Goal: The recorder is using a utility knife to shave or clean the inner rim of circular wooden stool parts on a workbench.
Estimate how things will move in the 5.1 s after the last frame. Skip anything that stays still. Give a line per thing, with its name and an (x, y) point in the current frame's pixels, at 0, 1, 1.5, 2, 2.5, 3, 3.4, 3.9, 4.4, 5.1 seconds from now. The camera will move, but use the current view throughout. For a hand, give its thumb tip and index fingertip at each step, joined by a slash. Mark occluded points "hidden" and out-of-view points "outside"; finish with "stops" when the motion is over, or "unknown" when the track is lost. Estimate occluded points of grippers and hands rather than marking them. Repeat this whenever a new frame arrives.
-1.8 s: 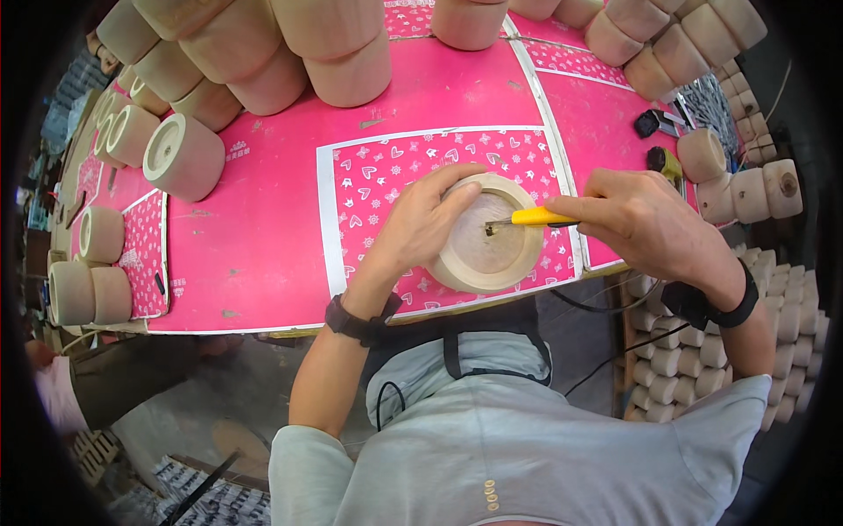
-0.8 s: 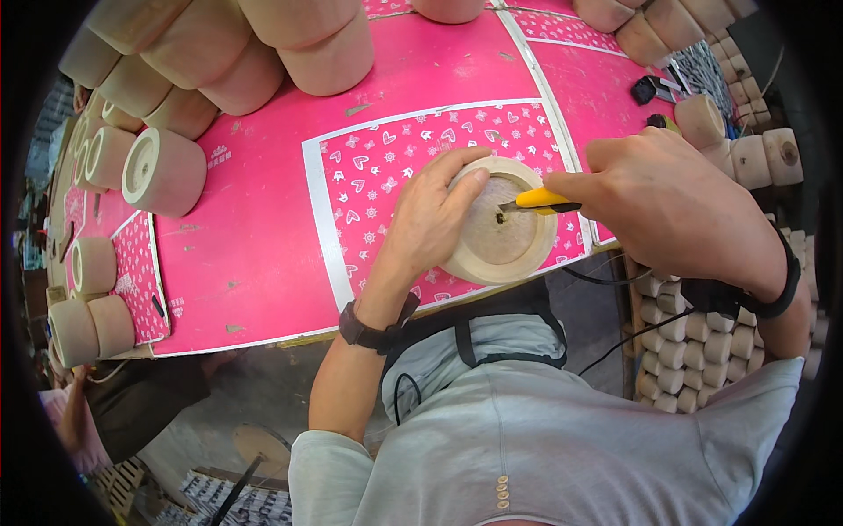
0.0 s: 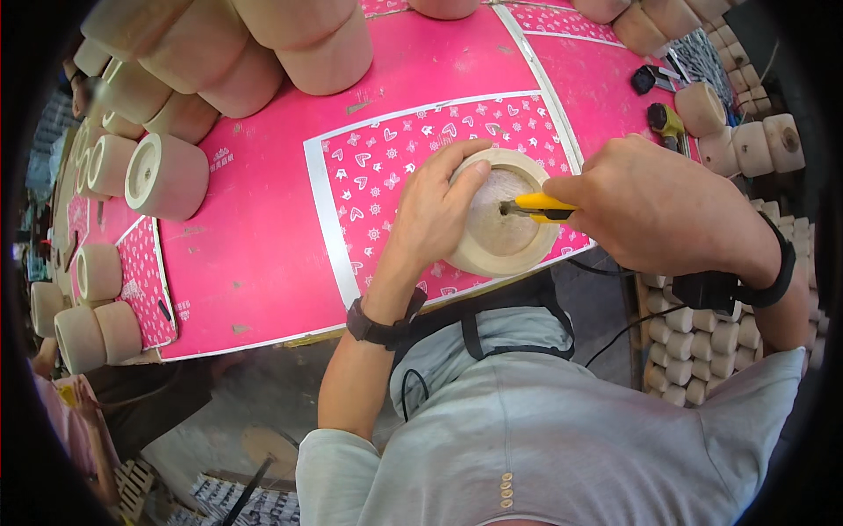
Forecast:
yellow utility knife: (540, 206) (551, 205) (601, 185) (605, 163) (593, 166) (594, 158) (597, 164) (619, 132) (633, 127) (633, 127)
round wooden stool part: (502, 212) (493, 213) (496, 211) (496, 207) (384, 194) (107, 163) (117, 154) stops
stack of three round wooden parts: (444, 7) (444, 7) (444, 7) (444, 7) (444, 7) (444, 7) (444, 7) (444, 7) (444, 7) outside
left hand: (482, 164)/(481, 149) (478, 166)/(479, 149) (476, 167)/(473, 148) (480, 275)/(472, 232) (390, 267)/(348, 221) (107, 191)/(80, 186) (115, 198)/(83, 185) (303, 106)/(297, 92) outside outside
right hand: (592, 213)/(570, 197) (593, 213)/(560, 196) (633, 192)/(603, 163) (609, 166)/(600, 164) (596, 176)/(587, 170) (598, 173)/(586, 171) (592, 176)/(582, 169) (608, 140)/(606, 138) (550, 6)/(537, 12) outside

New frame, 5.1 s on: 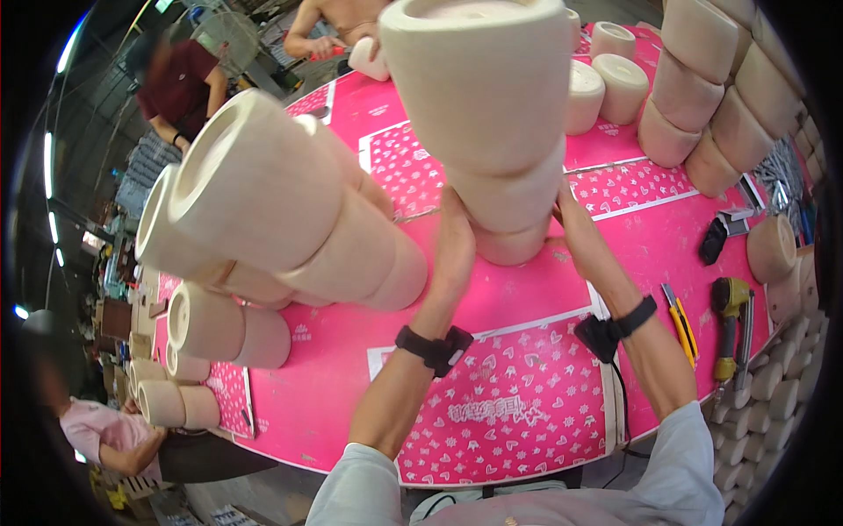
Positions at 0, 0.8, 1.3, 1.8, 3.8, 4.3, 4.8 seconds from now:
stack of three round wooden parts: (501, 178) (237, 411) (209, 413) hidden hidden hidden hidden
left hand: (442, 187)/(466, 179) (243, 437)/(251, 412) (214, 434)/(227, 410) (298, 445)/(299, 439) (452, 445)/(443, 424) (453, 446)/(437, 425) (435, 438)/(421, 417)
right hand: (561, 178)/(541, 180) (287, 409)/(283, 386) (246, 412)/(253, 389) (281, 491)/(273, 477) unknown

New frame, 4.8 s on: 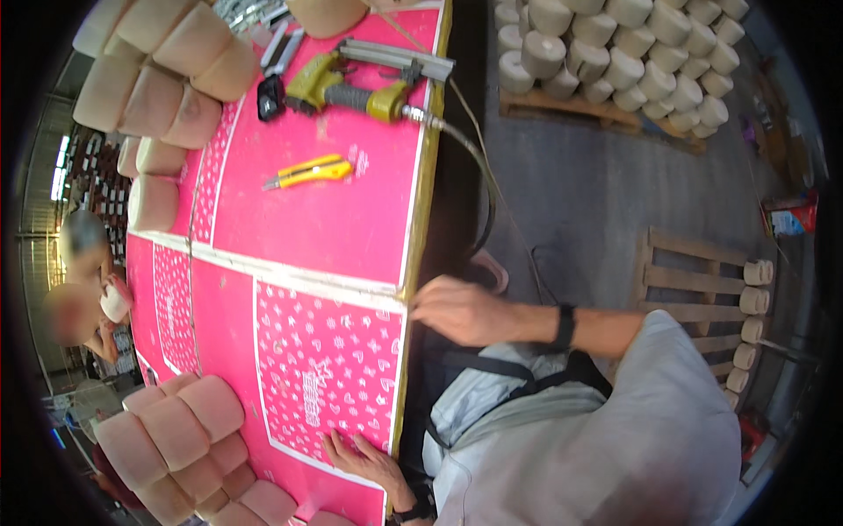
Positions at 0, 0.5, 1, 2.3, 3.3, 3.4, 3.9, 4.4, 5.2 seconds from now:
round wooden stool part: (104, 92) (104, 92) (104, 92) (104, 92) (104, 92) (104, 92) (104, 92) (123, 84) (115, 149)
stack of two round wooden parts: (171, 110) (171, 110) (171, 110) (171, 110) (171, 110) (171, 110) (171, 110) (184, 107) (181, 179)
olive-green nail gun with air hose: (349, 91) (349, 91) (349, 91) (362, 78) (359, 62) stops
left hand: (354, 436)/(334, 435) (359, 432)/(334, 429) (358, 430)/(333, 426) (378, 428)/(352, 423) (126, 250)/(139, 233) (165, 200)/(173, 195) (195, 108)/(192, 116) (152, 139)/(176, 129) (168, 207)/(185, 192)
right hand: (427, 323)/(419, 315) (476, 277)/(480, 266) (480, 179)/(478, 180) (415, 82)/(400, 49) (166, 8)/(197, 7) (190, 11)/(211, 26) outside/(255, 12) (188, 72)/(207, 75) (171, 141)/(188, 139)

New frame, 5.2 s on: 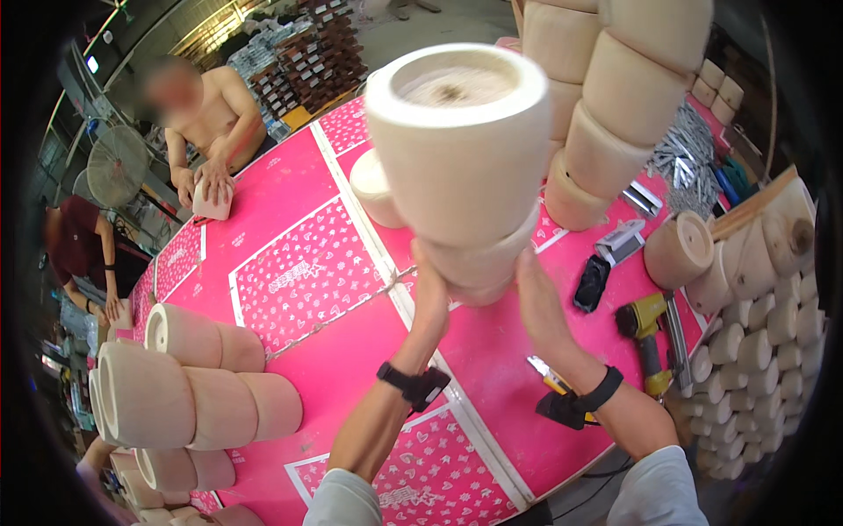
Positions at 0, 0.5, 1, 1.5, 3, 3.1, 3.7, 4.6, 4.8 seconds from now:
yellow utility knife: (553, 380) (553, 380) (553, 380) (564, 372) (536, 490) (532, 492) (490, 515) outside outside
round wooden stool part: (458, 142) (295, 383) (305, 377) (274, 426) (397, 510) (400, 510) (431, 508) stops
stack of two round wooden parts: (477, 266) (393, 442) (377, 469) stops
left hand: (417, 243)/(433, 233) (332, 425)/(340, 392) (304, 472)/(292, 434) (311, 525)/(219, 506) outside/(353, 495) outside/(358, 495) (411, 521)/(380, 493) (394, 525)/(401, 497) (395, 524)/(401, 496)
right hand: (526, 248)/(513, 233) (426, 455)/(426, 413) (435, 457)/(427, 420) (569, 394)/(578, 376) (545, 507)/(541, 486) (542, 508)/(537, 489) outside/(500, 510) outside outside

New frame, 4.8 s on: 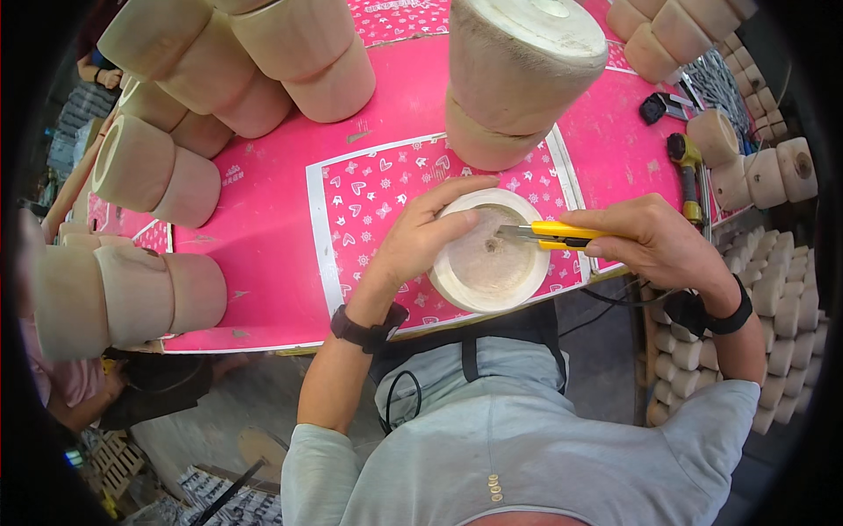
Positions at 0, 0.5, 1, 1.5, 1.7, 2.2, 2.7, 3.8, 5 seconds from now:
yellow utility knife: (560, 235) (552, 235) (540, 243) (535, 253) (533, 259) (533, 266) (532, 276) (527, 289) (547, 283)
left hand: (479, 218)/(491, 183) (480, 220)/(495, 187) (479, 222)/(496, 189) (464, 232)/(472, 197) (464, 235)/(467, 194) (459, 250)/(460, 210) (455, 244)/(458, 205) (456, 235)/(466, 206) (457, 279)/(445, 234)
right hand: (594, 253)/(567, 216) (596, 257)/(570, 219) (587, 270)/(562, 236) (580, 275)/(562, 252) (580, 278)/(565, 257) (579, 286)/(566, 264) (577, 292)/(560, 264) (568, 316)/(547, 275) (589, 303)/(571, 282)

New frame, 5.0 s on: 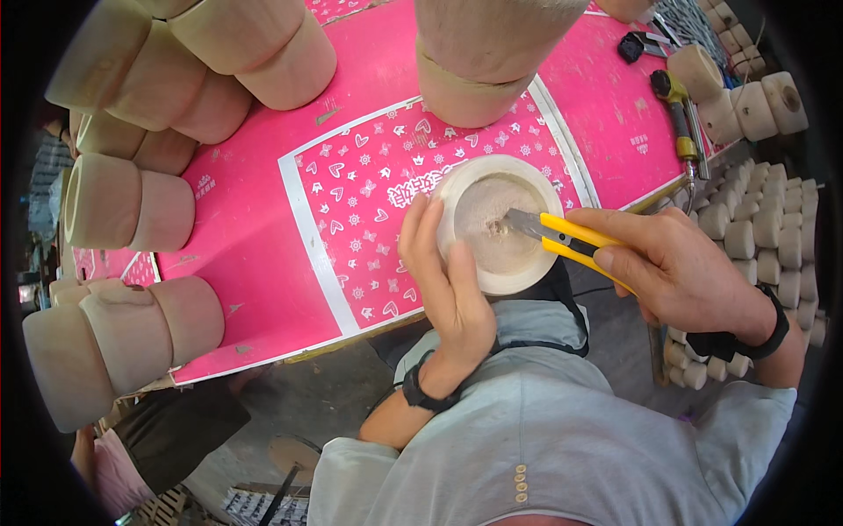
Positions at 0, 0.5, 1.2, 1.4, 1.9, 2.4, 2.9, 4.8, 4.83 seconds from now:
yellow utility knife: (569, 239) (561, 263) (567, 258) (561, 262) (568, 249) (557, 245) (560, 234) (561, 245) (559, 241)
left hand: (463, 249)/(442, 202) (469, 209)/(480, 170) (454, 220)/(458, 174) (471, 215)/(487, 177) (448, 204)/(443, 159) (455, 209)/(455, 168) (456, 214)/(457, 171) (454, 230)/(459, 191) (453, 230)/(458, 191)
right hand: (613, 255)/(588, 233) (597, 277)/(564, 242) (610, 274)/(576, 237) (597, 277)/(569, 244) (614, 264)/(588, 234) (599, 264)/(567, 230) (614, 267)/(577, 225) stops

